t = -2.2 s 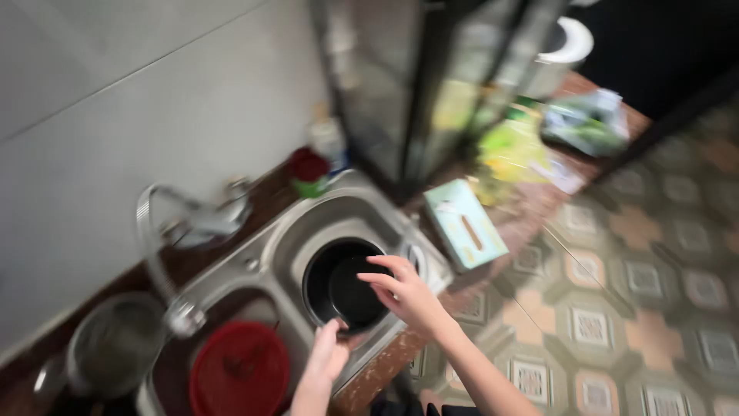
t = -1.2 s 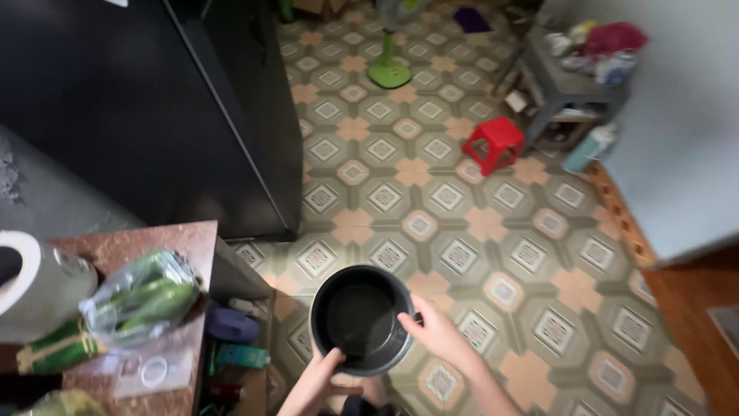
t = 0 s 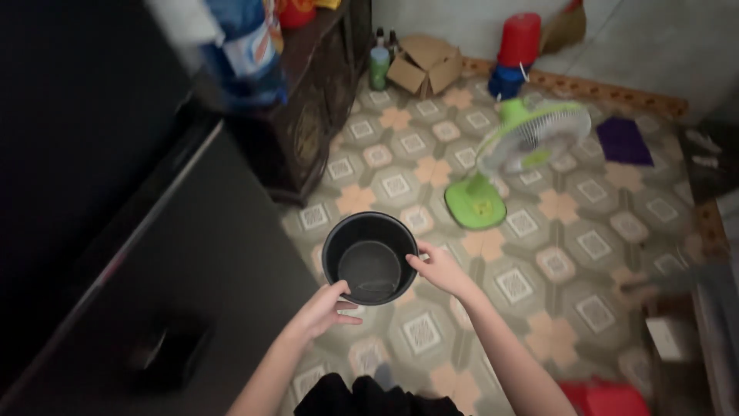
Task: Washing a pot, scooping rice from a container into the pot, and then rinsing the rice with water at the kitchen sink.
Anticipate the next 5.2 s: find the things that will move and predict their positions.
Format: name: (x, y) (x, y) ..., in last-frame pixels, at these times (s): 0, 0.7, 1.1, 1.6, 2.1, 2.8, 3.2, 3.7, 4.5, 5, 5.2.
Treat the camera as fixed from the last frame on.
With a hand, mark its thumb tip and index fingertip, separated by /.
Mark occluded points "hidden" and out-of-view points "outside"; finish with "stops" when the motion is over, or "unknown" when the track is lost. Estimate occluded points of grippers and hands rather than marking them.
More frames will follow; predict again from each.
black rice cooker inner pot: (369, 258) (383, 59) (340, 17) outside (318, 3) (316, 1) (315, 2) (319, 7) outside (312, 12) outside
left hand: (349, 288)/(355, 288) (376, 74)/(375, 77) (338, 22)/(328, 25) outside/(307, 7) (323, 3)/(309, 18) (321, 3)/(306, 18) (320, 3)/(305, 19) (325, 6)/(312, 24) outside/(312, 17) (321, 16)/(322, 21) outside/(307, 5)
right hand: (409, 258)/(404, 244) (406, 50)/(402, 55) (358, 9)/(355, 15) outside outside outside outside outside outside outside outside

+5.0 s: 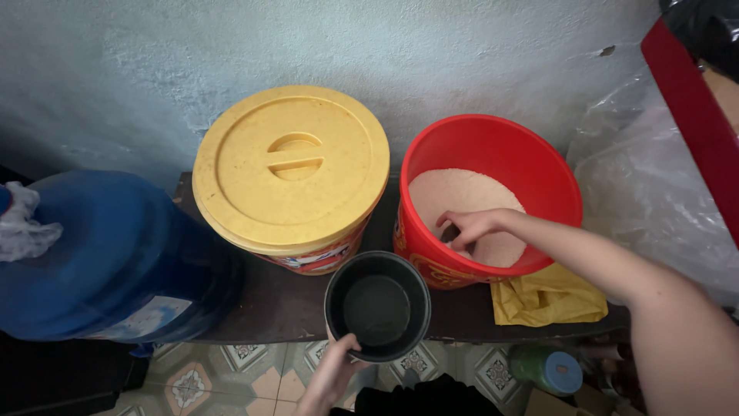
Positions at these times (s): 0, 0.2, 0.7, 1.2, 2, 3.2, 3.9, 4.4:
black rice cooker inner pot: (378, 306) (378, 291) (391, 289) (395, 293) (387, 293) (341, 327) (316, 323) outside
deep yellow bucket lid: (292, 163) (292, 163) (292, 163) (292, 163) (292, 163) (296, 165) (497, 185) (476, 215)
dark scoop cup: (454, 237) (457, 232) (481, 207) (443, 233) (475, 174) (463, 207) hidden hidden
left hand: (356, 339)/(361, 337) (348, 320)/(350, 308) (356, 309)/(343, 286) (361, 315)/(353, 294) (350, 323)/(343, 295) (311, 357)/(303, 336) (290, 360)/(295, 345) outside
right hand: (457, 251)/(444, 224) (472, 231)/(446, 213) (503, 196)/(499, 199) (444, 265)/(436, 212) (468, 227)/(464, 208) (297, 174)/(295, 151) (486, 182)/(491, 164) (394, 217)/(390, 196)

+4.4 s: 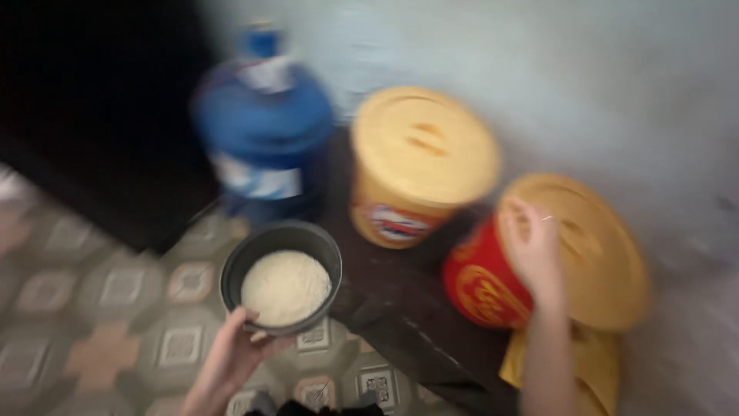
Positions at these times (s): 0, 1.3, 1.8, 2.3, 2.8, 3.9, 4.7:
black rice cooker inner pot: (281, 277) outside outside outside outside outside outside
left hand: (251, 309)/(265, 300) outside outside outside outside outside outside
right hand: (502, 217)/(507, 201) outside outside outside outside outside outside

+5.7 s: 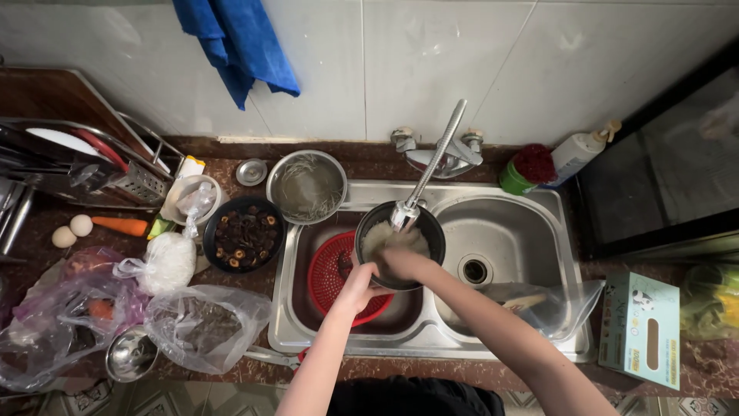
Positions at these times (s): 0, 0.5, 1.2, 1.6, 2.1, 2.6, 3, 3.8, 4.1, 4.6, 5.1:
black rice cooker inner pot: (400, 245) (404, 249) (408, 254) (405, 249) (407, 243) (398, 243) (401, 245) (426, 291) (424, 293) (420, 291) (422, 285)
left hand: (377, 273)/(367, 248) (380, 271)/(381, 254) (383, 274)/(390, 260) (380, 271)/(375, 246) (383, 267)/(376, 238) (377, 270)/(367, 242) (379, 271)/(367, 242) (406, 315)/(391, 285) (404, 313)/(409, 307) (394, 302)/(393, 270) (397, 301)/(386, 271)
right hand: (388, 264)/(384, 253) (404, 254)/(406, 248) (389, 264)/(384, 258) (395, 244)/(394, 238) (391, 250)/(385, 236) (448, 213)/(440, 201) (463, 199)/(465, 171) (419, 308)/(413, 276) (425, 300)/(425, 296) (427, 298)/(426, 289) (418, 293)/(411, 270)

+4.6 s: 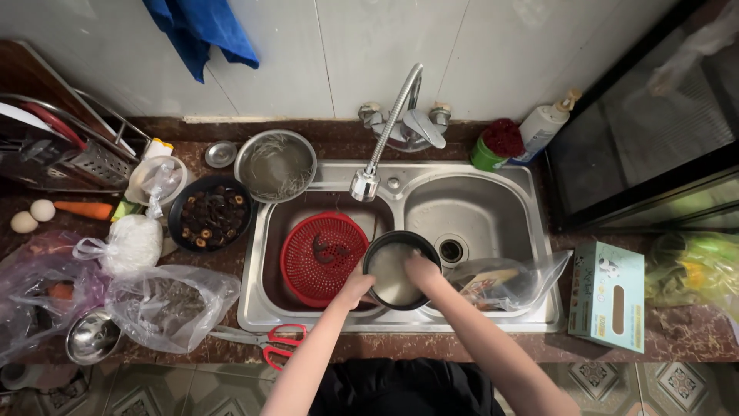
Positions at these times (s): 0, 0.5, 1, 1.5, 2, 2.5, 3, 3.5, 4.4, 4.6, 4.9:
right hand: (411, 280)/(410, 271) (400, 274)/(394, 252) (405, 285)/(398, 277) (397, 286)/(387, 269) (401, 288)/(381, 280) (398, 282)/(384, 264) (404, 274)/(396, 264) (397, 279)/(386, 268) (406, 278)/(396, 264) (405, 276)/(390, 257) (398, 277)/(389, 263)

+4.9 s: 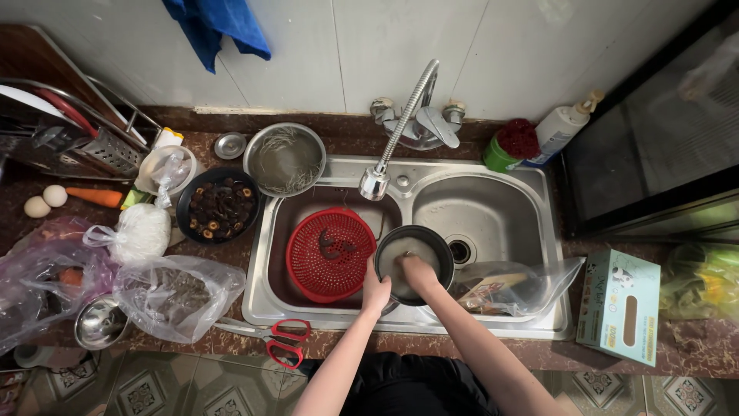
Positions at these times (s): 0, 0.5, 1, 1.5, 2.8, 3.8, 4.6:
right hand: (402, 273)/(394, 259) (408, 273)/(412, 258) (404, 290)/(393, 270) (399, 286)/(395, 273) (414, 263)/(419, 267) (397, 276)/(400, 271) (389, 264)/(395, 257)

